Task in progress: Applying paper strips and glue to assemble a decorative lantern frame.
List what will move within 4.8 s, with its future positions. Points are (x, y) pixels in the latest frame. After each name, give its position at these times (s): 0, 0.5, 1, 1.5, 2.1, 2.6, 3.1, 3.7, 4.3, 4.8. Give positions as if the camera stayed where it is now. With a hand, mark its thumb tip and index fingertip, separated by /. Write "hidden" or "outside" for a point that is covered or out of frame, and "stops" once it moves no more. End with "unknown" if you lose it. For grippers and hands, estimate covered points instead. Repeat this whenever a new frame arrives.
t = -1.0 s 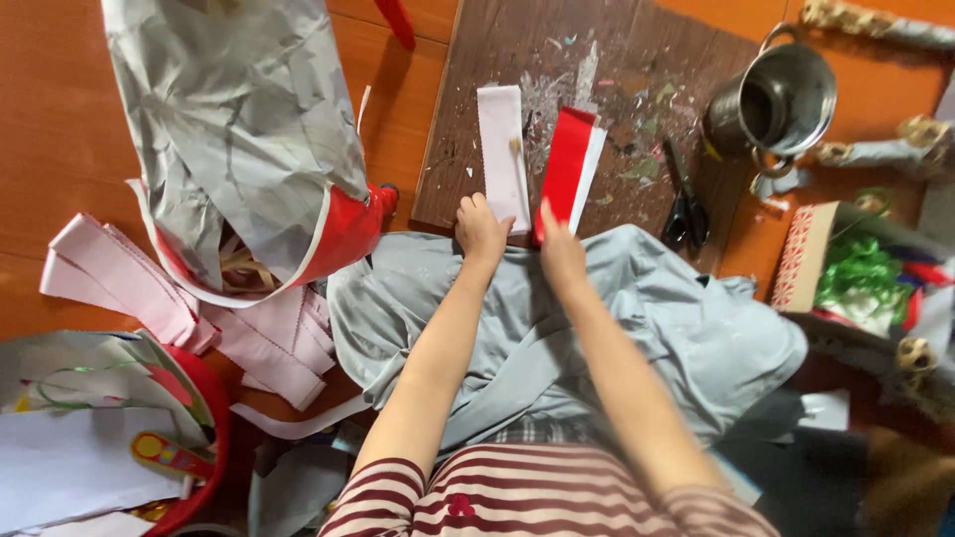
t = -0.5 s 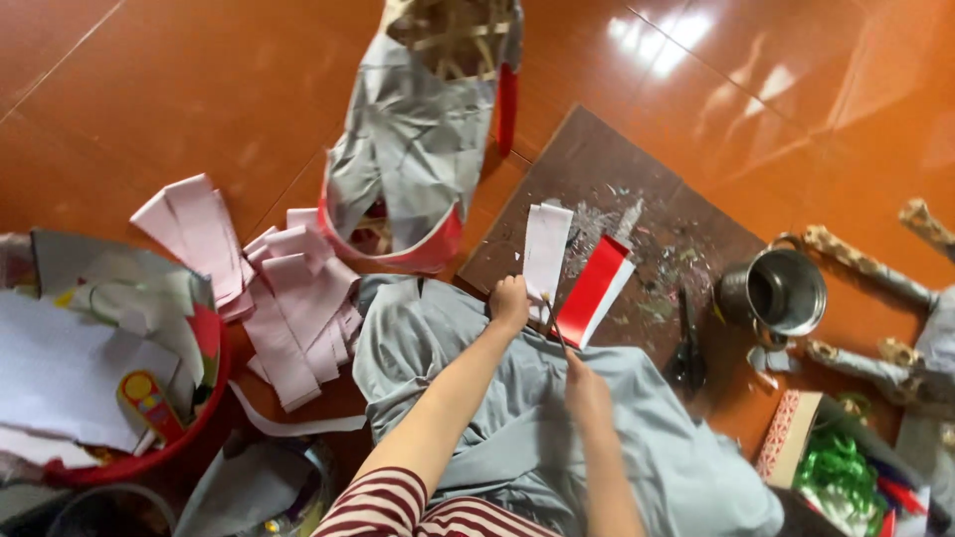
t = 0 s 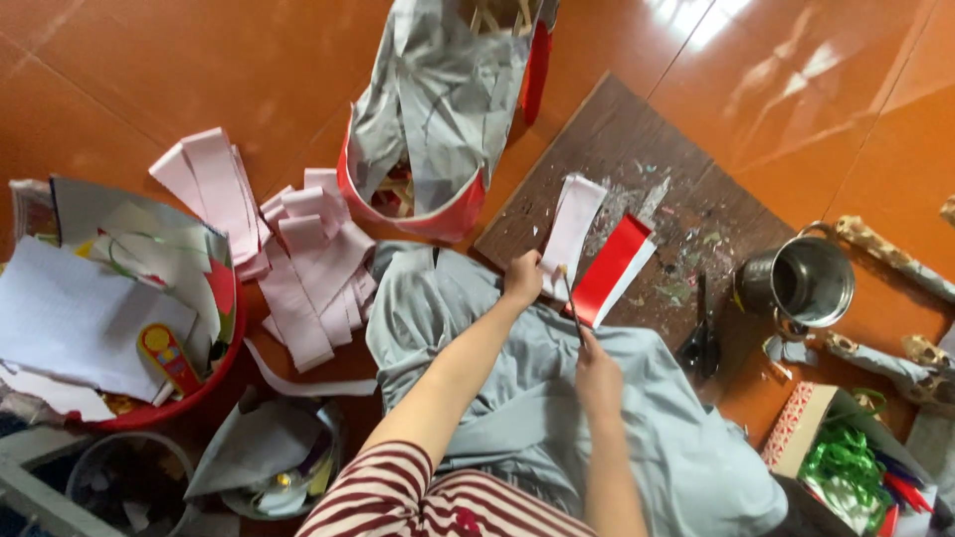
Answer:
thin glue brush: (571, 303) (567, 306) (559, 320) (590, 315) (592, 317) (592, 316) (590, 309) (579, 239) (774, 303) hidden
red paper strip with pale back and white trim: (569, 236) (568, 227) (560, 231) (557, 235) (550, 235) (554, 239) (556, 243) (558, 256) (552, 256) (550, 260)
left hand: (542, 266)/(541, 258) (549, 263)/(544, 252) (556, 253)/(564, 256) (546, 255)/(561, 262) (541, 257)/(557, 259) (546, 261)/(561, 268) (548, 275)/(556, 274) (544, 292)/(552, 290) (542, 286)/(549, 282) (548, 254)/(559, 248)
right hand: (582, 347)/(582, 327) (577, 351)/(581, 336) (576, 356)/(574, 347) (595, 368)/(594, 356) (597, 362)/(605, 352) (599, 361)/(607, 347) (597, 353)/(601, 331) (579, 279)/(584, 258) (786, 322)/(779, 304) (548, 310)/(545, 302)

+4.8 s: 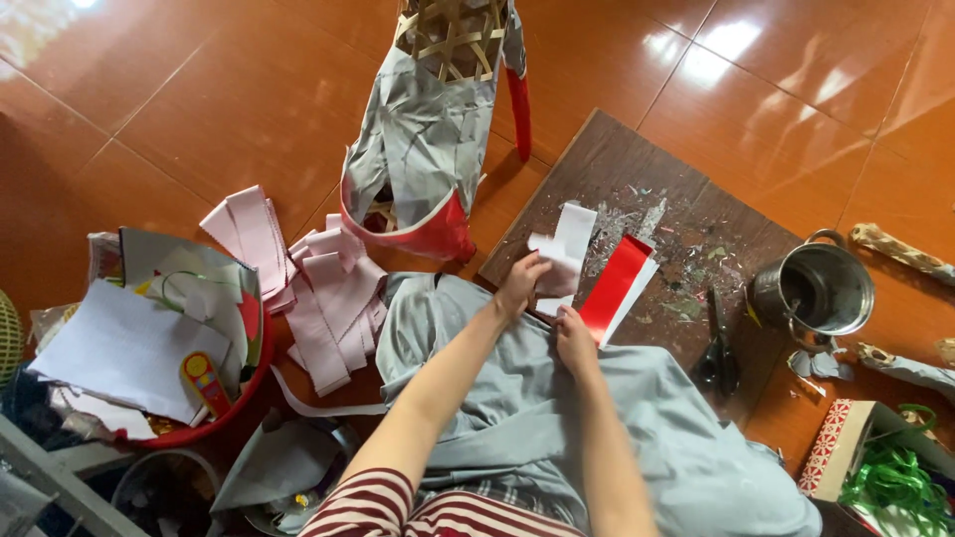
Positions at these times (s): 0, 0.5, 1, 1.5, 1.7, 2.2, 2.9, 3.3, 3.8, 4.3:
red paper strip with pale back and white trim: (554, 273) (572, 277) (590, 299) (590, 288) (608, 284) (628, 291) (694, 290) (714, 319) (802, 385) (602, 328)
glossy red paper strip: (615, 285) (615, 285) (615, 285) (615, 285) (615, 285) (615, 285) (626, 288) (620, 287) (607, 268) (613, 251)
left hand: (549, 265)/(559, 260) (558, 263)/(568, 260) (589, 317)/(594, 278) (522, 284)/(524, 276) (526, 290)/(525, 284) (585, 333)/(587, 324) (591, 346)/(604, 330) (595, 343)/(601, 317) (598, 326)/(602, 303) (579, 325)/(589, 318)
right hand: (558, 325)/(555, 318) (582, 306)/(590, 292) (605, 310)/(611, 308) (605, 312)/(608, 303) (635, 312)/(632, 312) (641, 345)/(645, 331) (716, 330)/(722, 332) (750, 354)/(766, 360) (769, 367)/(776, 374) (572, 341)/(583, 319)

